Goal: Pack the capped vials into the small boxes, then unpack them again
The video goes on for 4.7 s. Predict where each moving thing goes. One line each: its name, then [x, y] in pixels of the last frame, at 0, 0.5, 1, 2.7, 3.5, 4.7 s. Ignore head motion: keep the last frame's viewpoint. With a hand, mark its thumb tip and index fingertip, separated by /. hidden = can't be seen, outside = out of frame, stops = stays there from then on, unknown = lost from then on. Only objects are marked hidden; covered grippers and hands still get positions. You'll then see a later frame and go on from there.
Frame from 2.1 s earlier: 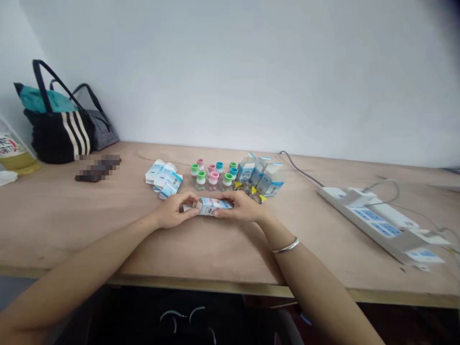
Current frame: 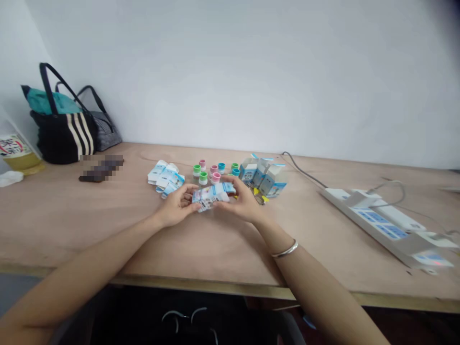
small blue and white cardboard box: [211, 196] [259, 193] hidden [283, 193] stops
small blue and white cardboard box: [171, 182] [171, 182] [171, 178] [206, 206] [208, 205] [209, 210]
left hand: [201, 207]/[200, 189] [195, 202]/[197, 194] [184, 198]/[185, 189] unknown
right hand: [215, 204]/[218, 182] [261, 197]/[262, 188] unknown

